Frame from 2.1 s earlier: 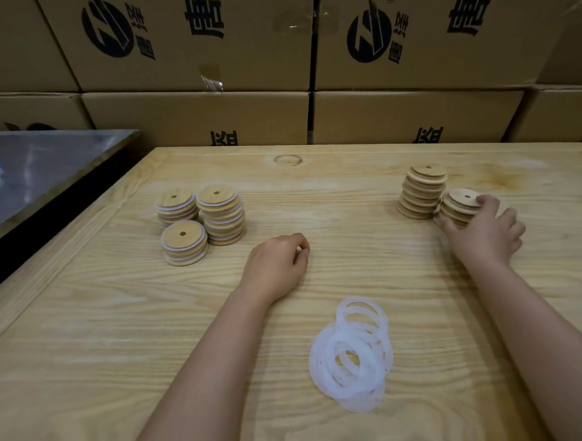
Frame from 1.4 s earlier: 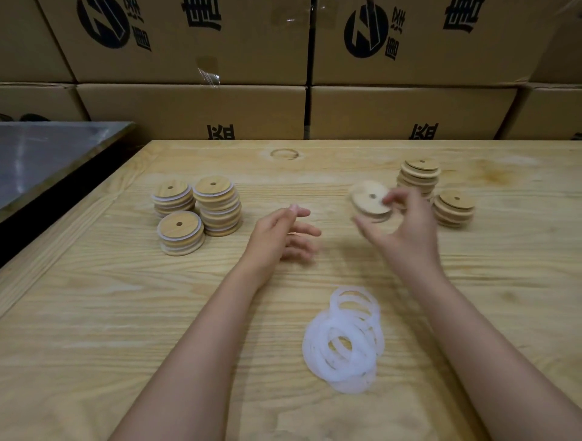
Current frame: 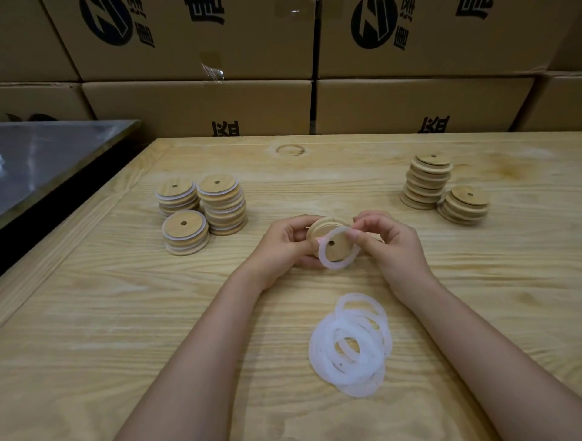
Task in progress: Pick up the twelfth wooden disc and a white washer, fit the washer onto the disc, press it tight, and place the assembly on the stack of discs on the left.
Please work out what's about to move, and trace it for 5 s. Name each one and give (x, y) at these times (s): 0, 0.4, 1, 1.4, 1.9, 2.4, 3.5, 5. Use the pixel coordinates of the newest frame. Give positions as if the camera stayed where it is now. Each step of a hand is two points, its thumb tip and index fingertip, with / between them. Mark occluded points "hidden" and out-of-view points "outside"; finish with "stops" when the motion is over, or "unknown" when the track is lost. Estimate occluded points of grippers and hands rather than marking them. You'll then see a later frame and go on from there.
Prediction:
wooden disc with center hole: (328, 240) (333, 238) (339, 239) (340, 240) (340, 240) (340, 238) (335, 233) (326, 228)
white ring washer: (338, 248) (341, 242) (341, 239) (340, 238) (340, 238) (340, 236) (335, 233) (328, 227)
left hand: (325, 241)/(334, 225) (322, 232)/(317, 220) (329, 228)/(326, 227) (324, 225)/(323, 228) (324, 227)/(324, 228) (331, 228)/(327, 227) (320, 227)/(323, 212) (311, 222)/(317, 215)
right hand: (346, 234)/(351, 232) (349, 227)/(353, 225) (349, 225)/(353, 224) (350, 225)/(353, 224) (354, 224)/(354, 224) (354, 222)/(355, 224) (350, 229)/(353, 233) (347, 236)/(349, 238)

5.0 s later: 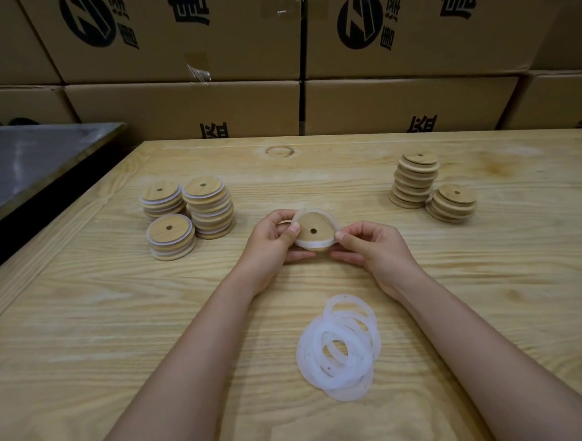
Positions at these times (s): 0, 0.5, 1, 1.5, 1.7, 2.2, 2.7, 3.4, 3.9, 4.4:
left hand: (298, 224)/(304, 217) (311, 228)/(309, 218) (307, 222)/(302, 213) (306, 221)/(300, 214) (305, 222)/(299, 216) (305, 218)/(300, 213) (299, 216)/(294, 210) (307, 216)/(310, 204) (304, 212)/(315, 205) (310, 228)/(305, 211)
right hand: (335, 237)/(337, 239) (329, 235)/(330, 236) (327, 235)/(330, 241) (332, 234)/(332, 239) (332, 235)/(331, 243) (323, 238)/(325, 243) (320, 241)/(325, 248) (323, 240)/(327, 247) (326, 237)/(324, 242) (327, 236)/(329, 242)

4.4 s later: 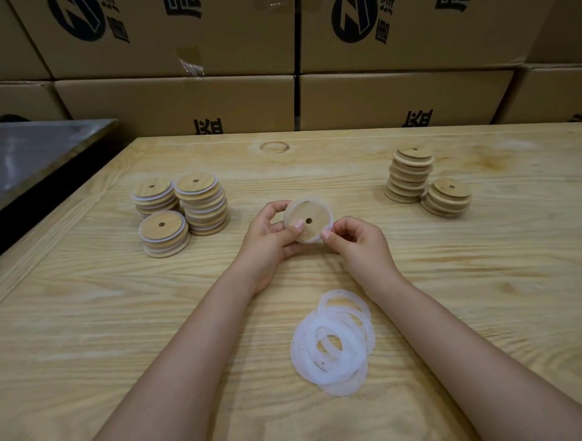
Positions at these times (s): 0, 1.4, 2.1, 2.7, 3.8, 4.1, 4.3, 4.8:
wooden disc with center hole: (308, 220) (298, 237) (307, 225) (307, 228) (312, 222) (309, 219) (270, 198) (133, 207)
white ring washer: (308, 220) (298, 235) (308, 222) (307, 225) (312, 222) (309, 219) (270, 198) (133, 207)
left hand: (304, 223)/(300, 207) (296, 215)/(311, 233) (321, 229)/(321, 227) (323, 239)/(316, 222) (306, 235)/(300, 202) (293, 229)/(293, 208) (259, 210)/(253, 191) (114, 220)/(95, 206)
right hand: (321, 231)/(324, 237) (319, 230)/(318, 230) (333, 226)/(328, 224) (331, 225)/(323, 224) (331, 226)/(334, 228) (328, 228)/(332, 228) (330, 225)/(331, 230) (333, 224)/(330, 231)

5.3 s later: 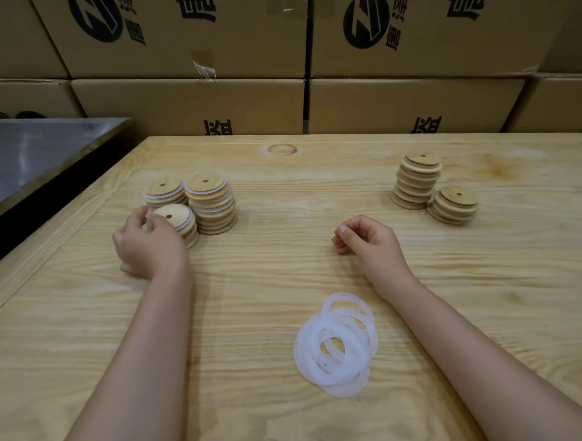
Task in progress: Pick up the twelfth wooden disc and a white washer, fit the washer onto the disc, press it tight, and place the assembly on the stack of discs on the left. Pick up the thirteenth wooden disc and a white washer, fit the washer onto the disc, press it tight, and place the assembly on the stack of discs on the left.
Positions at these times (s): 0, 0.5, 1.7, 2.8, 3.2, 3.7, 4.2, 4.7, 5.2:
wooden disc with center hole: (457, 197) (457, 197) (446, 212) (311, 247) (310, 247) (309, 247) (310, 238) (310, 233) (318, 228)
white ring washer: hidden hidden hidden hidden hidden (330, 340) (329, 257) (332, 261) (336, 235)
left hand: (147, 218)/(140, 207) (230, 196)/(232, 187) (285, 234)/(292, 235) (314, 236)/(316, 225) (313, 235)/(315, 225) (313, 235)/(315, 225) (310, 223)/(311, 215) (308, 222)/(310, 215) (315, 228)/(315, 215)
right hand: (339, 228)/(336, 235) (339, 228)/(335, 235) (447, 218)/(453, 211) (329, 240)/(334, 243) (326, 320)/(303, 297) (316, 315)/(313, 313) (335, 237)/(333, 231) (328, 245)/(319, 239) (339, 224)/(343, 221)

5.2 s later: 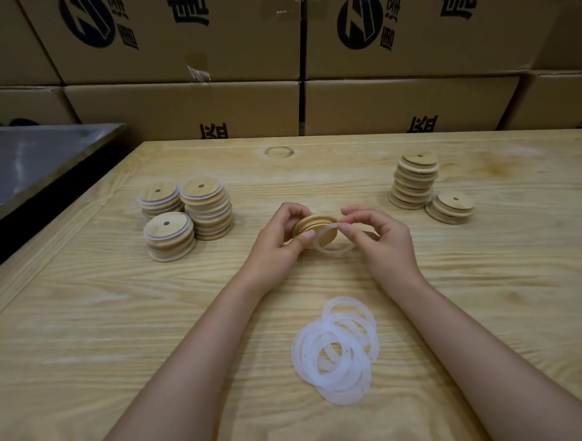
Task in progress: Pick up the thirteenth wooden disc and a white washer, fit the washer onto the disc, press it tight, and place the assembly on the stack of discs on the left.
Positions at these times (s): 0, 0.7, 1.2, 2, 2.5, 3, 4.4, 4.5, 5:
wooden disc with center hole: (316, 232) (328, 241) (326, 242) (320, 236) (315, 237) (310, 228) (309, 222) stops
white ring washer: (335, 238) (330, 240) (327, 240) (321, 238) (316, 238) (310, 229) (310, 223) stops
left hand: (313, 231)/(313, 218) (321, 228)/(317, 229) (312, 228)/(310, 231) (300, 227)/(299, 231) (308, 228)/(305, 217) (297, 222)/(296, 218) (296, 218)/(297, 214) stops
right hand: (337, 227)/(341, 224) (335, 226)/(338, 224) (338, 225)/(339, 225) (339, 233)/(340, 233) (334, 235)/(335, 235) (332, 234)/(331, 236) (324, 235)/(328, 240) stops

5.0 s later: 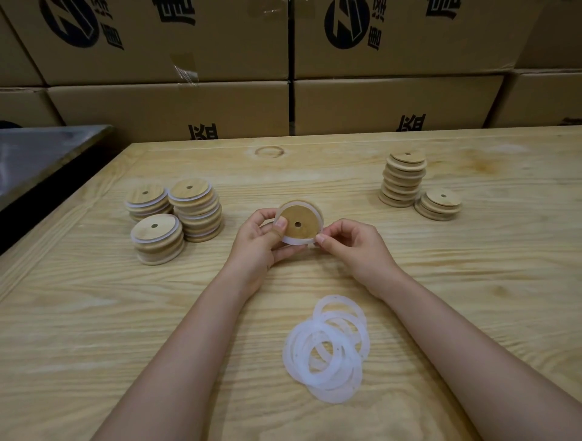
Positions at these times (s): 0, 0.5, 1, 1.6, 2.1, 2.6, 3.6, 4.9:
left hand: (284, 217)/(285, 215) (289, 221)/(289, 216) (300, 228)/(300, 223) (293, 229)/(297, 224) (292, 226)/(294, 221) (292, 225)/(293, 220) (297, 219)/(303, 220) (283, 219)/(305, 227)
right hand: (314, 238)/(318, 241) (317, 232)/(323, 230) (321, 229)/(326, 232) (317, 238)/(324, 239) (312, 236)/(315, 241) (313, 239)/(316, 244) (307, 243)/(313, 246) (317, 232)/(312, 228)

